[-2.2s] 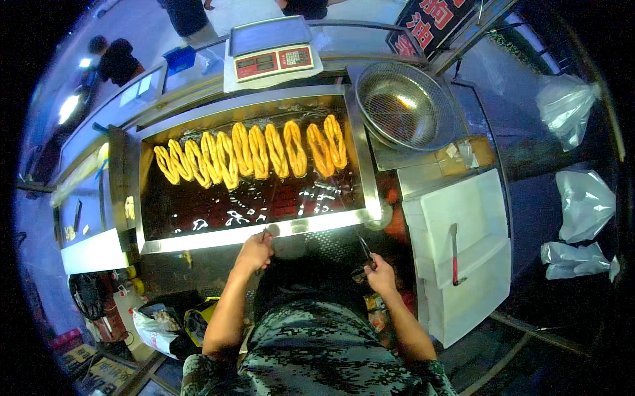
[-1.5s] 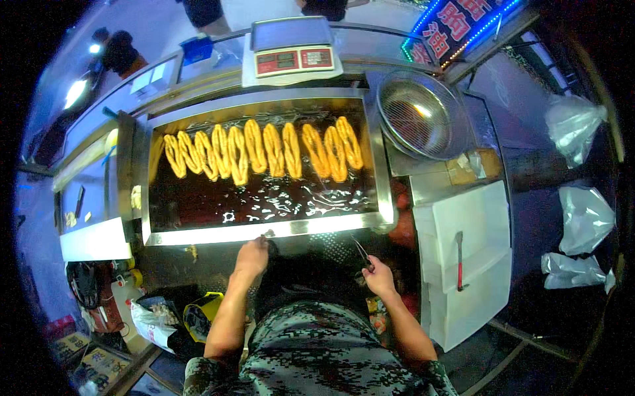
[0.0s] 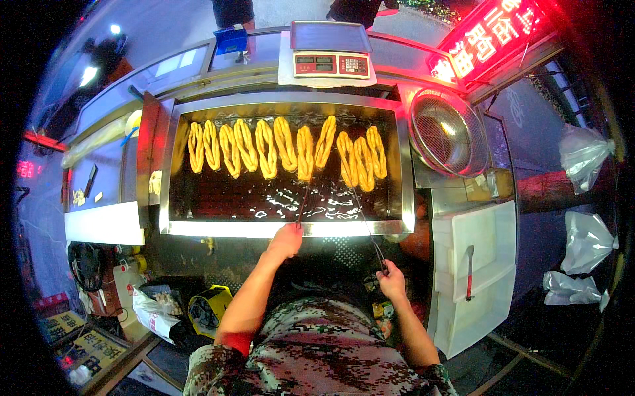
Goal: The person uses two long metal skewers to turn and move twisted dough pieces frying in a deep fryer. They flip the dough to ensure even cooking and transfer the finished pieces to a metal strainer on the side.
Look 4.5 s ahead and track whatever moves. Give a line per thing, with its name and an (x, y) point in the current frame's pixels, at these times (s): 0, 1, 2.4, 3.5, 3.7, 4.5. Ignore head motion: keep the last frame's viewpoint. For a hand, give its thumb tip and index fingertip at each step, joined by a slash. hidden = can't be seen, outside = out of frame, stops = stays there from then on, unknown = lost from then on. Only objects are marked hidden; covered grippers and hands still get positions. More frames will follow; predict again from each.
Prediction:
long thin metal skewer: (303, 203) (260, 204) (231, 197) (234, 198) (236, 191) (212, 195)
long metal skewer with dark looped handle: (363, 218) (348, 224) (306, 193) (297, 201) (290, 190) (280, 195)
twisted fried dough stick: (266, 148) (266, 148) (272, 144) (285, 143) stops
twisted fried dough stick: (305, 152) (307, 147) (321, 142) stops
left hand: (303, 229)/(300, 231) (262, 233)/(263, 240) (237, 234)/(244, 236) (235, 239)/(236, 242) (233, 231)/(242, 233) (205, 235)/(215, 236)
right hand: (379, 272)/(386, 260) (365, 273)/(372, 259) (344, 260)/(350, 244) (331, 260)/(338, 245) (330, 258)/(335, 241) (320, 257)/(324, 243)

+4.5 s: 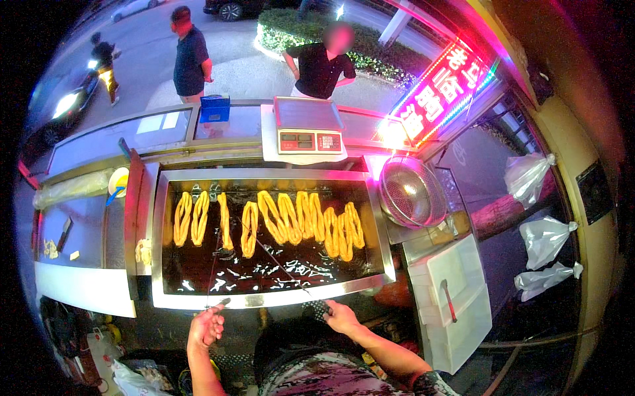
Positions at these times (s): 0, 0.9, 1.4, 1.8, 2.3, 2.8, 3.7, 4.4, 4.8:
long thin metal skewer: (213, 267) (200, 270) (183, 268) (234, 279) (308, 287) (340, 274) (337, 269) (329, 277) (328, 289)
long metal skewer with dark looped handle: (278, 264) (274, 272) (257, 266) (300, 278) (374, 292) (384, 284) (377, 282) (371, 266) (381, 267)
twisted fried dough stick: (183, 219) (183, 219) (183, 219) (192, 221) (205, 221) stops
twisted fried dough stick: (199, 218) (212, 216) (209, 223) (219, 225) stops
twisted fried dough stick: (225, 222) (240, 223) stops
twisted fried dough stick: (354, 225) (354, 225) (354, 225) (354, 225) (354, 225) (354, 225) (356, 219) (353, 244) (361, 240)
left hand: (210, 307)/(220, 308) (204, 307)/(215, 304) (193, 298)/(198, 302) (184, 300)/(189, 299) (306, 312)/(309, 313) (332, 300)/(329, 302) (320, 304)/(321, 310) (310, 338)/(307, 334) (307, 326)/(301, 328)
right hand: (325, 315)/(325, 302) (315, 313)/(315, 297) (312, 315)/(309, 298) (334, 323)/(335, 312) (384, 330)/(386, 322) (395, 326)/(398, 317) (403, 337)/(406, 326) (385, 313)/(386, 307) (393, 313)/(394, 306)

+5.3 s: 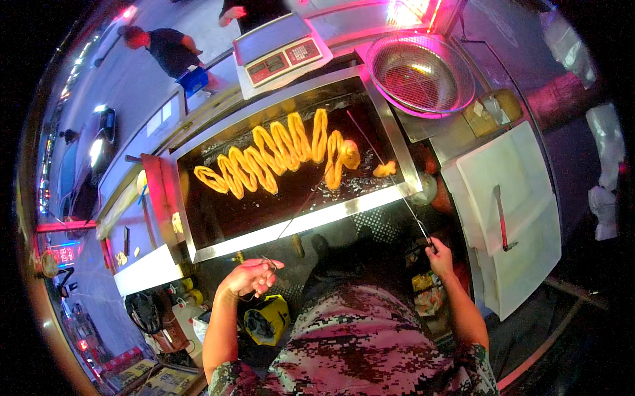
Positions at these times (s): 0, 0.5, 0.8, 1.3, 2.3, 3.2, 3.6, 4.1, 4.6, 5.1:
long thin metal skewer: (301, 208) (277, 194) (289, 197) (296, 221) (314, 182) (276, 191) (206, 241) (145, 240) (159, 244) (193, 249)
long metal skewer with dark looped handle: (394, 181) (385, 191) (379, 178) (388, 173) (392, 174) (384, 180) (340, 122) (236, 94) (261, 127) (322, 170)
twisted fried dough stick: (333, 160) (333, 160) (333, 160) (333, 160) (333, 137) (328, 123) (278, 113) (183, 122) (192, 135) (283, 142)
twisted fried dough stick: (349, 154) (325, 122) (344, 129) (373, 139) (382, 158) (367, 162) (298, 113) (204, 117) (225, 131) (299, 149)
twisted fried dough stick: (385, 169) (380, 186) (373, 171) (380, 152) (388, 169) (375, 172) (312, 116) (221, 111) (241, 127) (310, 156)
left hand: (268, 263)/(280, 266) (248, 258)/(264, 261) (256, 269)/(269, 269) (270, 277)/(275, 270) (307, 220)/(318, 222) (250, 258)/(263, 258) (202, 303)/(215, 297) (155, 321)/(172, 312) (175, 333)/(184, 327) (197, 320)/(201, 309)
right hand: (428, 249)/(429, 240) (428, 263)/(431, 252) (421, 253)/(423, 241) (410, 239)/(411, 230) (421, 247)/(424, 238) (432, 241)/(433, 230) (419, 146)/(409, 138) (323, 75)/(306, 75) (343, 129)/(330, 125) (380, 215)/(374, 204)

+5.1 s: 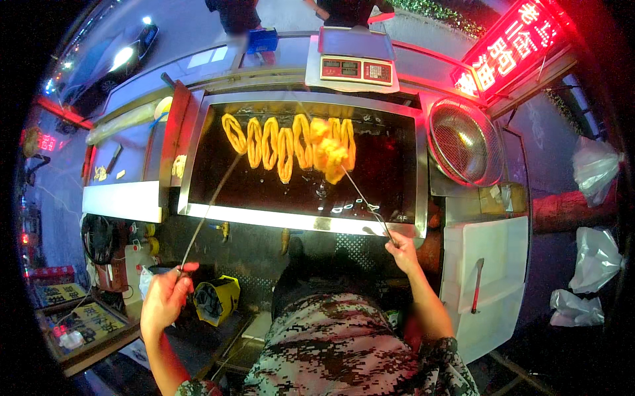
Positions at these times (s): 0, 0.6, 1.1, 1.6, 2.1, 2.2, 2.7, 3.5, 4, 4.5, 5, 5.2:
long thin metal skewer: (213, 201) (324, 180) (320, 182) (316, 181) (304, 187) (302, 182) (290, 187) (270, 202) (259, 202) (269, 193) (278, 192) (278, 194)
long metal skewer with dark looped handle: (352, 183) (405, 195) (404, 200) (401, 194) (396, 191) (394, 189) (390, 190) (378, 182) (368, 141) (333, 97) (338, 121) (345, 130)
twisted fried dough stick: (285, 154) (285, 154) (285, 154) (285, 154) (285, 154) (285, 154) (285, 154) (286, 156) (286, 162) (297, 164) stops
twisted fried dough stick: (303, 141) (303, 141) (303, 141) (303, 141) (303, 141) (303, 141) (300, 141) (277, 141) stops
twisted fried dough stick: (320, 143) (320, 143) (320, 143) (320, 143) (320, 143) (322, 142) (296, 147) stops
twisted fried dough stick: (334, 135) (334, 135) (334, 135) (338, 142) (319, 151) stops
twisted fried dough stick: (322, 141) (400, 151) (393, 158) (386, 150) (382, 148) (379, 147) (375, 147) (360, 145) (310, 102) (280, 75) (278, 95) (286, 96)
twisted fried dough stick: (329, 153) (399, 167) (397, 173) (389, 166) (385, 164) (383, 164) (378, 164) (365, 158) (324, 114) (293, 86) (294, 105) (301, 108)
twisted fried dough stick: (336, 164) (400, 182) (399, 187) (393, 180) (389, 178) (387, 176) (382, 176) (369, 169) (339, 119) (309, 90) (310, 109) (316, 114)
left hand: (186, 279)/(193, 269) (308, 227)/(305, 226) (310, 219)/(316, 225) (307, 212)/(316, 217) (301, 221)/(306, 225) (292, 222)/(301, 225) (287, 218)/(295, 222) (262, 240)/(271, 242) (258, 241)/(266, 244) (269, 244)/(270, 250) stops
right hand: (386, 244)/(384, 232) (404, 269)/(407, 259) (403, 270)/(405, 260) (401, 264)/(404, 254) (399, 264)/(402, 255) (398, 263)/(401, 254) (396, 262)/(399, 253) (388, 258)/(390, 247) (416, 204)/(412, 192) (404, 169)/(397, 157) (403, 185)/(396, 174) (399, 196)/(393, 184)

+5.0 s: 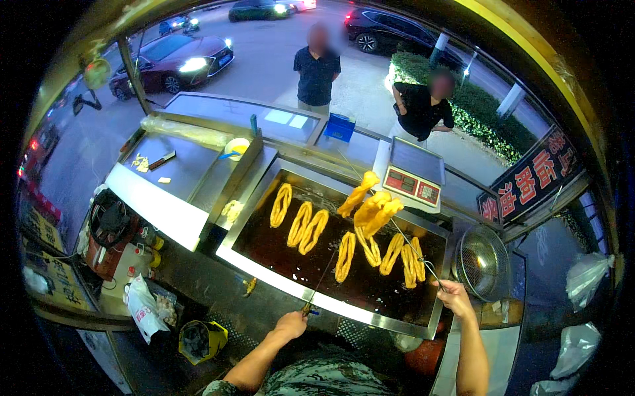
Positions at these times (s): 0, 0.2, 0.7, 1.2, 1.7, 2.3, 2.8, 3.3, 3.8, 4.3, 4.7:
long thin metal skewer: (323, 274) (324, 276) (325, 282) (335, 287) (289, 274) (273, 268) (268, 261) (264, 246) (267, 249) (403, 287) (398, 292)
long metal skewer with dark looped handle: (402, 234) (404, 242) (413, 276) (422, 280) (412, 279) (411, 282) (409, 283) (413, 283) (427, 310) (437, 321) (437, 321)
twisted fried dough stick: (300, 224) (300, 224) (300, 224) (300, 224) (300, 224) (298, 224) (303, 223) (312, 206) stops
twisted fried dough stick: (345, 256) (345, 256) (345, 256) (356, 251) stops
twisted fried dough stick: (418, 258) (418, 258) (418, 258) (418, 258) (418, 258) (418, 258) (418, 258) (418, 258) (418, 258) (418, 258) (441, 271)
twisted fried dough stick: (358, 194) (366, 198) (395, 218) (414, 228) (404, 232) (403, 233) (400, 231) (407, 239) (430, 266) (442, 281) (441, 279)
twisted fried dough stick: (371, 209) (376, 213) (397, 234) (413, 243) (405, 245) (403, 245) (401, 245) (406, 253) (427, 280) (439, 295) (438, 293)
twisted fried dough stick: (383, 217) (386, 222) (402, 245) (415, 255) (407, 256) (405, 257) (403, 257) (407, 265) (425, 292) (436, 305) (436, 303)
left hand: (306, 317)/(301, 319) (306, 319)/(302, 320) (308, 322)/(303, 323) (322, 320)/(322, 322) (280, 311)/(276, 311) (265, 301)/(266, 304) (257, 287)/(265, 291) (255, 270)/(261, 273) (259, 281)/(261, 285) (383, 312)/(376, 318) (377, 320)/(371, 322)
right hand: (438, 294)/(434, 284) (432, 302)/(430, 292) (415, 331)/(415, 321) (413, 337)/(415, 328) (406, 338)/(407, 330) (403, 338)/(403, 330) (399, 339)/(399, 331) (398, 345)/(400, 338) (405, 364)/(408, 357) (414, 374)/(418, 367) (416, 373)/(419, 366)

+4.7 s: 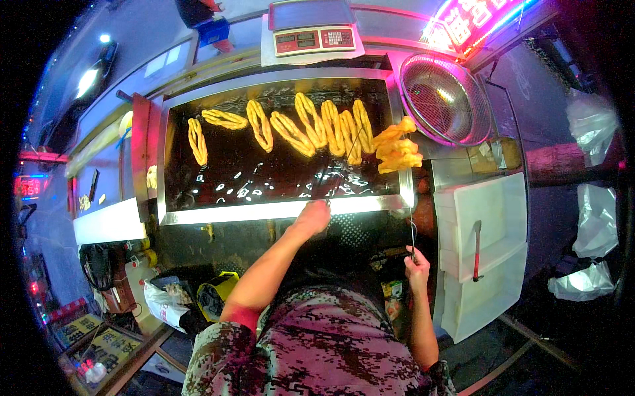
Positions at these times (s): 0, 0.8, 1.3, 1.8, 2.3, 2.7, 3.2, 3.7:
long thin metal skewer: (344, 165) (311, 195) (297, 193) (281, 188) (266, 177) (244, 189) (231, 184) (219, 179)
long metal skewer with dark looped handle: (410, 185) (411, 178) (406, 178) (401, 177) (391, 173) (380, 171) (374, 171) (368, 167)
twisted fried dough stick: (332, 128) (332, 128) (332, 128) (309, 134) (283, 133) stops
twisted fried dough stick: (350, 137) (350, 137) (333, 148) (321, 156) stops
twisted fried dough stick: (363, 126) (350, 170) stops
twisted fried dough stick: (395, 132) (392, 118) (390, 121) (385, 119) (372, 116) (361, 116) (350, 114) (342, 114)
twisted fried dough stick: (398, 149) (396, 136) (393, 138) (387, 137) (377, 136) (367, 132) (356, 131) (349, 130)
twisted fried dough stick: (400, 162) (399, 150) (396, 152) (391, 152) (381, 149) (371, 146) (361, 144) (355, 143)
left hand: (332, 208)/(327, 211) (299, 234)/(296, 236) (286, 233)/(292, 234) (273, 224)/(283, 226) (268, 207)/(274, 212) (245, 228)/(243, 228) (235, 225)/(240, 228) (217, 216)/(229, 218)
right hand: (406, 258)/(407, 247) (410, 246)/(410, 236) (405, 247)/(406, 236) (401, 248)/(402, 237) (394, 246)/(395, 235) (387, 244)/(387, 233) (381, 244)/(381, 233) (376, 244)/(377, 232)

